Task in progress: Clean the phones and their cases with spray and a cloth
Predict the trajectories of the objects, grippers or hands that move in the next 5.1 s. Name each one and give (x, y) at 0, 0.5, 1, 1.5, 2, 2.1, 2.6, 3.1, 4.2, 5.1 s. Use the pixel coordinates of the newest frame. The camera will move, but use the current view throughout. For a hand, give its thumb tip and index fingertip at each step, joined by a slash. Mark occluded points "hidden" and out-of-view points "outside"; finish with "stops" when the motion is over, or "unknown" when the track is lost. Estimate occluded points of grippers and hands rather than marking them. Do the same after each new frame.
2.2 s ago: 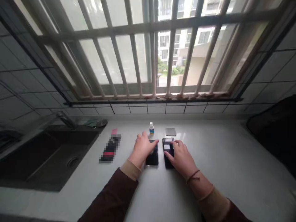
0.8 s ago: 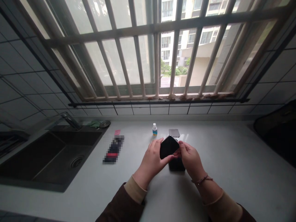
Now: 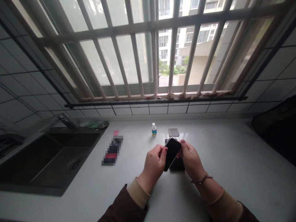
smartphone with pale back: (170, 154) (165, 149) (165, 152) (165, 154) (165, 153) (165, 153) (166, 160) (165, 161) (166, 145) (172, 149)
clear phone case: (170, 154) (165, 149) (165, 152) (165, 154) (165, 153) (165, 153) (166, 160) (165, 161) (166, 145) (172, 149)
left hand: (166, 149)/(166, 154) (157, 142)/(159, 148) (152, 139)/(156, 147) (152, 139)/(155, 148) (152, 139)/(155, 148) (152, 138)/(156, 147) (156, 140)/(158, 149) (155, 140)/(154, 152) (152, 138)/(157, 140) (158, 146)/(160, 154)
right hand: (182, 140)/(176, 147) (170, 147)/(167, 153) (172, 146)/(171, 155) (172, 146)/(171, 156) (172, 147)/(174, 157) (173, 147)/(173, 156) (170, 150)/(175, 161) (169, 152)/(173, 162) (181, 139)/(175, 146) (186, 137)/(180, 144)

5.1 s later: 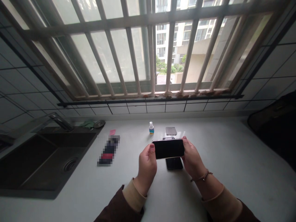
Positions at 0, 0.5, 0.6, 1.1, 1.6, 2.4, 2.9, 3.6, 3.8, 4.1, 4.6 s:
smartphone with pale back: (169, 149) (170, 145) (172, 153) (170, 163) (172, 166) (163, 152) (166, 150) (167, 150) (167, 148) stops
clear phone case: (169, 149) (170, 145) (172, 153) (170, 163) (172, 166) (163, 152) (166, 150) (167, 150) (167, 148) stops
right hand: (183, 136)/(177, 143) (184, 137)/(179, 142) (183, 137)/(178, 142) (176, 140)/(173, 150) (176, 140)/(171, 148) (173, 142)/(166, 150) (175, 141)/(171, 148) (177, 140)/(172, 148) (179, 141)/(174, 148) (177, 145)/(174, 152) (180, 145)/(176, 149)

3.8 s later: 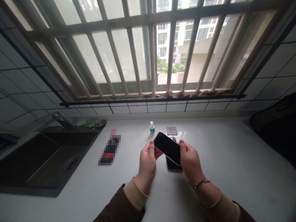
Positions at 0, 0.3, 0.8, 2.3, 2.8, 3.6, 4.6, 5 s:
smartphone with pale back: (167, 148) (165, 149) (166, 147) (167, 153) (170, 156) (190, 149) (184, 147) (182, 149)
clear phone case: (167, 148) (165, 149) (166, 147) (167, 154) (169, 158) (170, 158) (142, 152) (139, 151)
left hand: (154, 141)/(160, 143) (151, 140)/(155, 141) (151, 140)/(157, 139) (157, 141)/(161, 145) (168, 152)/(169, 153) (164, 151)/(165, 151) (139, 156)/(140, 151) (133, 153)/(134, 143)
right hand: (179, 141)/(175, 148) (177, 145)/(174, 152) (181, 145)/(177, 149) (174, 141)/(171, 150) (166, 157)/(167, 140) (191, 152)/(195, 134) (182, 154)/(185, 136) (181, 155)/(183, 137)

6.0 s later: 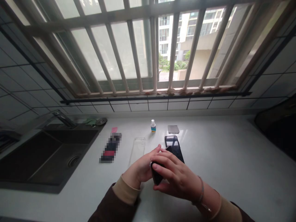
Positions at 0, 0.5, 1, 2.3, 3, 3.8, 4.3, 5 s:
smartphone with pale back: (159, 169) (157, 151) (156, 150) (155, 149) (153, 159) stops
dark smartphone with white sticker: (174, 149) (174, 149) (174, 149) (174, 149) (174, 149) (174, 149) (177, 146) (163, 159)
black-rimmed phone case: (174, 149) (174, 149) (174, 149) (174, 149) (174, 149) (174, 149) (177, 146) (163, 159)
left hand: (162, 146)/(169, 156) (156, 143)/(160, 144) (153, 143)/(156, 144) (154, 154)/(154, 149) (140, 144)/(133, 140) (145, 147)/(137, 140) (150, 141)/(144, 136) (160, 147)/(157, 156)
right hand: (157, 187)/(153, 166) (159, 166)/(154, 164) (160, 162)/(156, 162) (157, 164)/(157, 167) (170, 148)/(174, 140) (170, 154)/(178, 149) (172, 150)/(181, 140) (178, 140)/(171, 141)

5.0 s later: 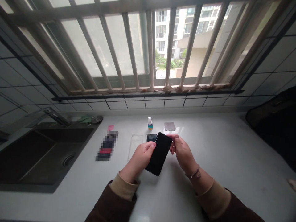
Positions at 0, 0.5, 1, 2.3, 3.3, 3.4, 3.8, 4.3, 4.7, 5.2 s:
dark smartphone with white sticker: (159, 154) (159, 155) (158, 155) (153, 144) (152, 146) (152, 146) (153, 146) (156, 144) (156, 149) (158, 149)
black-rimmed phone case: (159, 154) (159, 155) (158, 155) (153, 144) (152, 146) (152, 146) (153, 146) (156, 144) (155, 149) (156, 149)
left hand: (156, 143)/(154, 152) (157, 144)/(154, 154) (157, 145)/(153, 154) (137, 132)/(144, 135) (137, 135)/(143, 136) (137, 135)/(143, 136) (140, 133)/(145, 136) (139, 133)/(149, 131) (152, 141)/(151, 133) (156, 145)/(151, 134)
right hand: (174, 136)/(168, 137) (172, 136)/(167, 143) (171, 136)/(165, 141) (167, 141)/(162, 152) (165, 146)/(163, 158) (165, 146)/(164, 158) (168, 145)/(163, 155) (169, 139)/(159, 148) (160, 149)/(156, 144) (158, 154)/(158, 144)

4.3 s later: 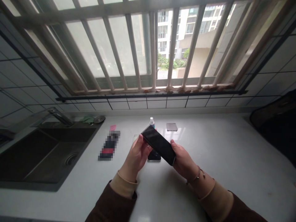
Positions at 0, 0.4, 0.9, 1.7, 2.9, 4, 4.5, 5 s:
dark smartphone with white sticker: (159, 145) (159, 149) (161, 150) (162, 155) (183, 146) (181, 149) (182, 148) (184, 145)
black-rimmed phone case: (159, 145) (157, 149) (159, 150) (159, 154) (147, 148) (169, 146) stops
left hand: (142, 134)/(151, 131) (154, 141)/(153, 133) (158, 145)/(154, 134) (156, 148)/(155, 136) (136, 133)/(147, 132) (166, 154)/(164, 148) (168, 162)/(167, 164) (169, 163)/(167, 164)
right hand: (171, 139)/(161, 148) (162, 149)/(159, 144) (160, 155)/(160, 144) (164, 150)/(161, 146) (189, 135)/(178, 134) (174, 136)/(172, 144) (173, 138)/(177, 139) (178, 138)/(189, 140)

